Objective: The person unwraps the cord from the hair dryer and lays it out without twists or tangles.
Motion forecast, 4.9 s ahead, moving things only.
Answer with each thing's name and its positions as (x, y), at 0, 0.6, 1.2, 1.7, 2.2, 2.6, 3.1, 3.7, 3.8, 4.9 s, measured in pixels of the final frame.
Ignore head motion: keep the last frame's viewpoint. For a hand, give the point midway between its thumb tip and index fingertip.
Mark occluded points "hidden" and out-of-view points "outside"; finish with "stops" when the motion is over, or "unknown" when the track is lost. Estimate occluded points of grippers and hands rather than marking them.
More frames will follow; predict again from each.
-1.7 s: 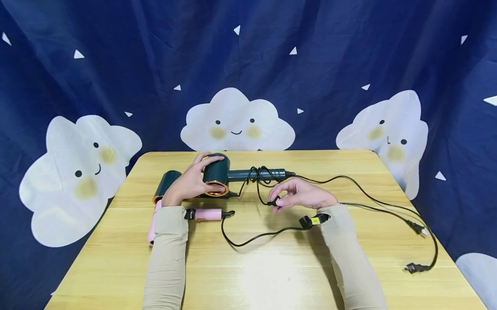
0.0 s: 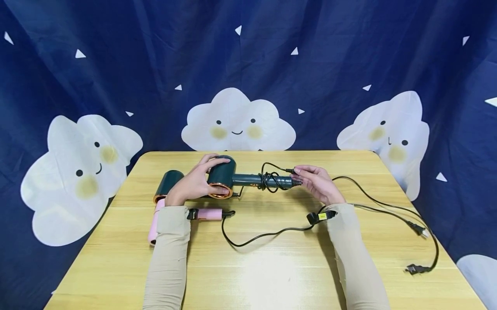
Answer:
dark green hair dryer: (231, 178) (233, 179) (233, 179) (231, 178) (226, 174) (223, 172) (222, 172) (225, 173) (225, 174) (231, 178)
black power cord with plug: (269, 177) (269, 177) (269, 179) (267, 181) (262, 182) (255, 184) (253, 184) (259, 183) (260, 182) (269, 182)
left hand: (228, 176) (230, 177) (229, 177) (227, 176) (222, 174) (218, 172) (217, 172) (220, 173) (220, 174) (227, 177)
right hand: (294, 169) (296, 162) (294, 157) (287, 162) (278, 181) (275, 195) (276, 201) (284, 192) (286, 191) (299, 165)

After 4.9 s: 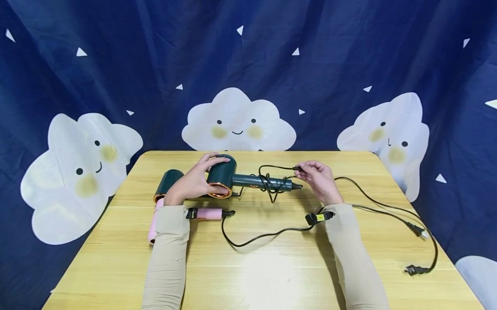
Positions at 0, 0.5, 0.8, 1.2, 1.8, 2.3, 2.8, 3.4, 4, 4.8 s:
dark green hair dryer: (231, 177) (232, 178) (232, 178) (231, 177) (229, 176) (227, 175) (224, 174) stops
black power cord with plug: (269, 182) (270, 183) (269, 184) (267, 184) (264, 184) (263, 187) (262, 184) (271, 185) (279, 188) (278, 186)
left hand: (227, 176) (228, 177) (228, 176) (226, 175) (224, 174) (222, 174) (219, 172) stops
right hand: (300, 165) (301, 157) (299, 156) (295, 156) (283, 167) (275, 186) (271, 192) (289, 201) (297, 194) (302, 185)

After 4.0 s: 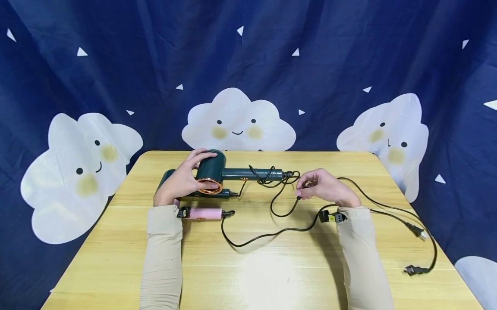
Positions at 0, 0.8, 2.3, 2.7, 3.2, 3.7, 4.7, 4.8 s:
black power cord with plug: (279, 188) (277, 186) (282, 177) (280, 176) (282, 172) (278, 162) (273, 190) (271, 190)
right hand: (297, 194) (302, 186) (316, 159) (318, 151) (320, 144) (317, 146) (314, 158) (314, 158)

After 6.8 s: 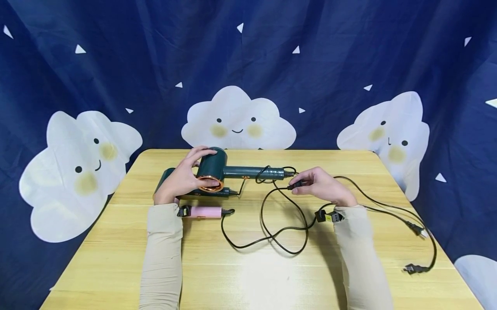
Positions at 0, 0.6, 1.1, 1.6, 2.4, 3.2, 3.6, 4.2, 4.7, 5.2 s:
black power cord with plug: (283, 196) (287, 194) (292, 190) (296, 184) (290, 168) (288, 165) (287, 163) (287, 167) (282, 177) (280, 180)
left hand: (216, 168) (217, 169) (218, 170) (218, 171) (218, 171) (213, 170) (211, 169) (207, 168) (206, 167) (204, 164)
right hand: (290, 190) (290, 189) (294, 182) (297, 167) (306, 152) (312, 147) (322, 143) (329, 144) (323, 148) (296, 168)

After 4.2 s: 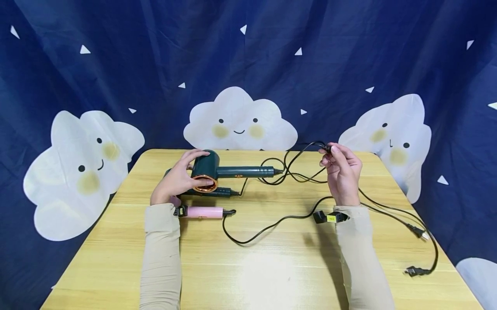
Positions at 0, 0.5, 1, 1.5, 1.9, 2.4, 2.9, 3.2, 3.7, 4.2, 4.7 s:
dark green hair dryer: (216, 171) (215, 170) (216, 166) (219, 166) (224, 170) (225, 173) (220, 173) (214, 171) (195, 166) (192, 155) (200, 157)
black power cord with plug: (289, 168) (284, 178) (282, 181) (278, 185) (277, 188) (279, 181) (290, 174) (295, 172) (302, 178) (306, 181) (308, 183)
left hand: (209, 169) (208, 167) (207, 164) (210, 164) (214, 167) (216, 170) (211, 170) (205, 169) (187, 163) (184, 151) (194, 152)
right hand: (331, 145) (325, 149) (298, 169) (285, 178) (285, 176) (293, 161) (306, 154) (324, 151) (359, 153) (370, 164) (373, 172)

